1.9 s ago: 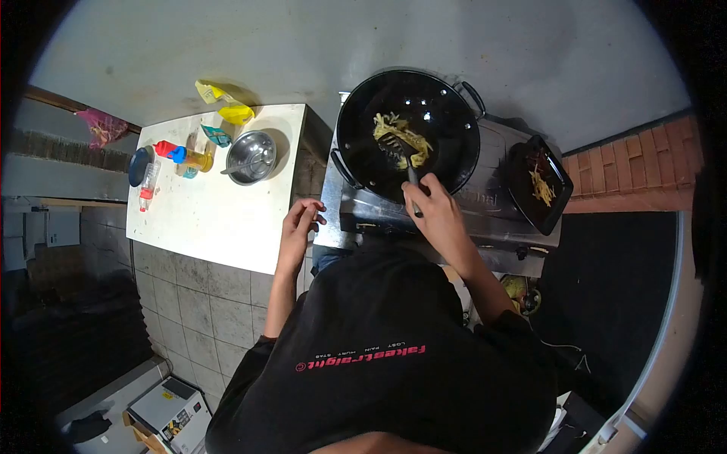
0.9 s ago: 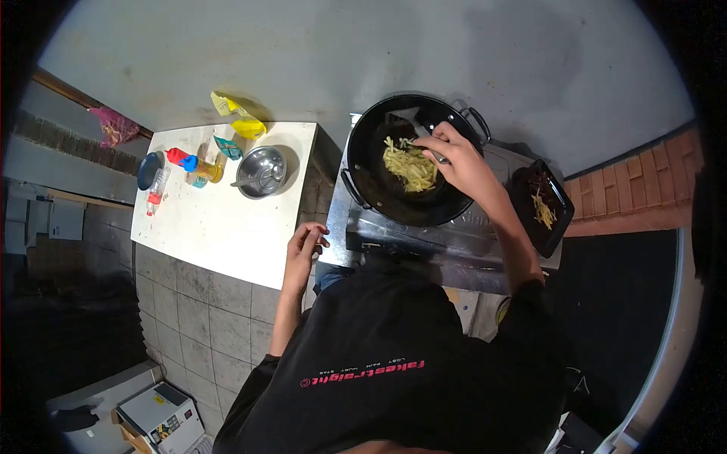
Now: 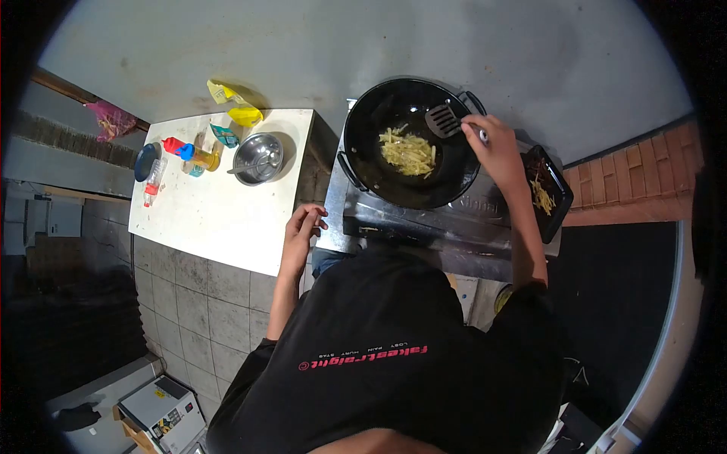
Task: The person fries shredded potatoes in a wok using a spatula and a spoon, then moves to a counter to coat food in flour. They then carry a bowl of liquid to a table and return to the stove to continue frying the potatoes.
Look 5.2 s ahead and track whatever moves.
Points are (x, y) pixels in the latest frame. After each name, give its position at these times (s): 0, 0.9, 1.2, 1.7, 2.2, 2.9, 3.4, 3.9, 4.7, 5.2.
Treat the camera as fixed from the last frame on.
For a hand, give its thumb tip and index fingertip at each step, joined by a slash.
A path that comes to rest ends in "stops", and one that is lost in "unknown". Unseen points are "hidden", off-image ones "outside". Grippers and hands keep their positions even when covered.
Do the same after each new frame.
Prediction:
slotted metal spatula: (456, 124) (442, 141) (443, 134) (445, 129) (434, 157) (429, 148) (427, 148) (429, 156) (428, 159) (423, 157)
left hand: (315, 211)/(324, 212) (316, 211)/(325, 213) (321, 208)/(331, 210) (323, 209)/(332, 212) (323, 210)/(332, 213) (322, 212)/(331, 215) (320, 214)/(329, 217) (326, 213)/(334, 216) (340, 204)/(348, 207) (335, 204)/(344, 207)
right hand: (465, 127)/(467, 122) (463, 124)/(457, 132) (465, 143)/(465, 139) (466, 149)/(469, 141) (455, 182)/(456, 174) (467, 156)/(456, 155) (456, 142)/(447, 151) (452, 156)/(452, 169) (442, 174)/(442, 172) (439, 167)/(437, 170)

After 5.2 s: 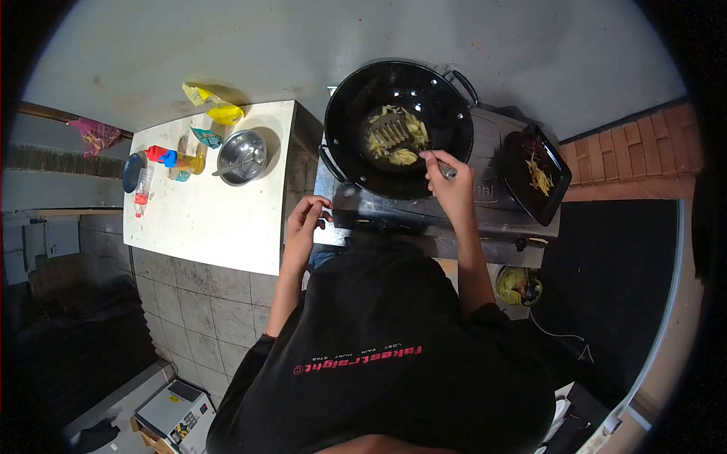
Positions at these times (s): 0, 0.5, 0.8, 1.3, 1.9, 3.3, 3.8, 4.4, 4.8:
slotted metal spatula: (409, 145) (407, 146) (407, 145) (409, 145) (422, 144) (412, 148) (429, 140) (429, 131) (425, 131)
right hand: (428, 155)/(425, 158) (427, 156)/(424, 157) (426, 155)/(424, 156) (429, 154)/(425, 156) (443, 153)/(436, 155) (436, 155)/(429, 160) (449, 151)/(447, 152) (455, 121)/(453, 125) (445, 118)/(442, 123)

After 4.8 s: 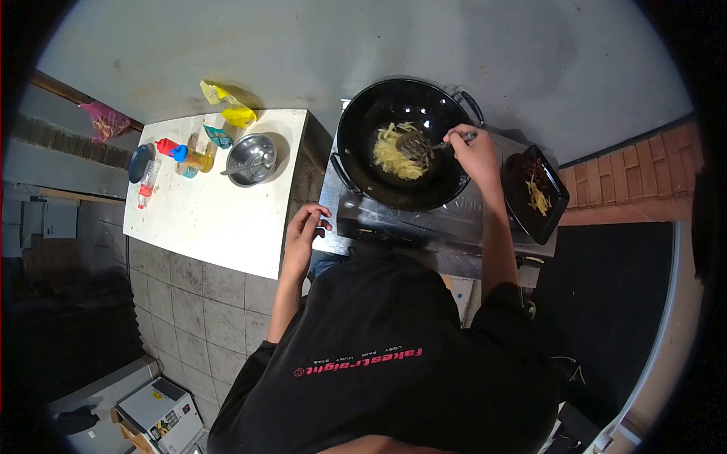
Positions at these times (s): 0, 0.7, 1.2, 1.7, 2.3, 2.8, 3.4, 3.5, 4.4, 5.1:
slotted metal spatula: (433, 146) (429, 149) (431, 147) (422, 126) (428, 155) (430, 152) (418, 116) (422, 120) (420, 156) (412, 119)
left hand: (318, 212)/(328, 212) (312, 211)/(323, 212) (312, 209)/(322, 210) (309, 210)/(320, 211) (319, 208)/(328, 210) (316, 211)/(326, 214) (313, 211)/(323, 213) (313, 211)/(323, 213) (313, 214)/(322, 217) (305, 221)/(315, 222)
right hand: (452, 135)/(449, 140) (453, 140)/(449, 145) (455, 136)/(452, 140) (434, 116)/(437, 120) (454, 157)/(448, 162) (457, 148)/(451, 152) (430, 124)/(432, 122) (442, 130)/(442, 128) (444, 164)/(438, 167) (428, 141)/(428, 139)

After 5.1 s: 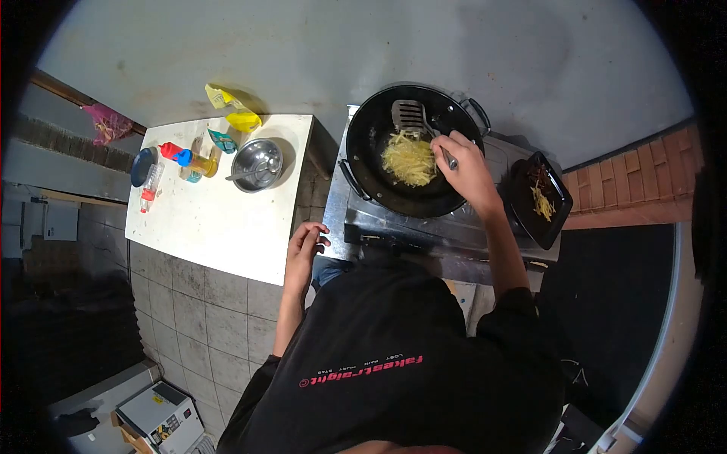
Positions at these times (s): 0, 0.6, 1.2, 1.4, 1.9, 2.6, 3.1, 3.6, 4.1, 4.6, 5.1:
slotted metal spatula: (424, 127) (433, 159) (434, 174) (435, 176) (433, 171) (415, 166) (434, 163) (437, 164) (452, 138) (464, 143) (457, 148)
left hand: (315, 228)/(325, 230) (311, 243)/(318, 237) (284, 269)/(286, 265) (282, 266)/(284, 260) (284, 220)/(289, 214) (298, 205)/(300, 193) (338, 245)/(334, 235) (319, 207)/(317, 194) (326, 190)/(321, 181) (330, 189)/(324, 179) (332, 182)/(331, 168)
right hand: (440, 149)/(439, 147) (462, 169)/(454, 173) (459, 184)/(456, 196) (455, 187)/(454, 200) (443, 181)/(442, 198) (423, 185)/(425, 184) (444, 175)/(445, 187) (447, 174)/(445, 186) (450, 162)/(453, 157) (462, 163)/(461, 157) (462, 180)/(458, 175)

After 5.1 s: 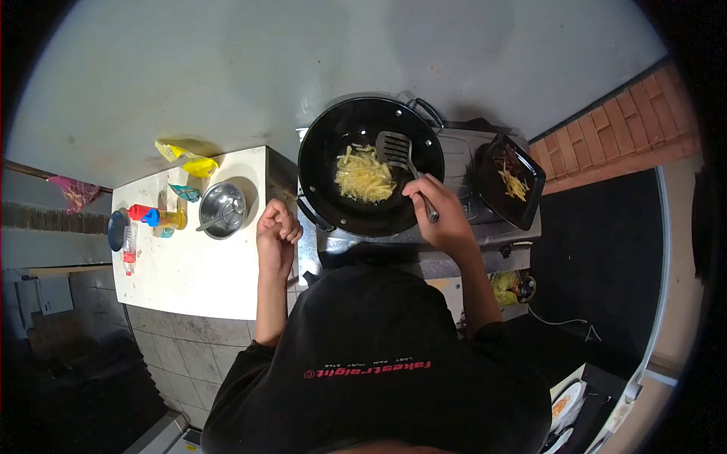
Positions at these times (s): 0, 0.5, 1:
slotted metal spatula: (407, 165) (405, 183) (414, 203)
left hand: (289, 226)/(285, 214) (310, 225)/(303, 219) (334, 231)/(330, 220)
right hand: (418, 197)/(413, 193) (420, 207)/(415, 203) (434, 223)/(426, 223)

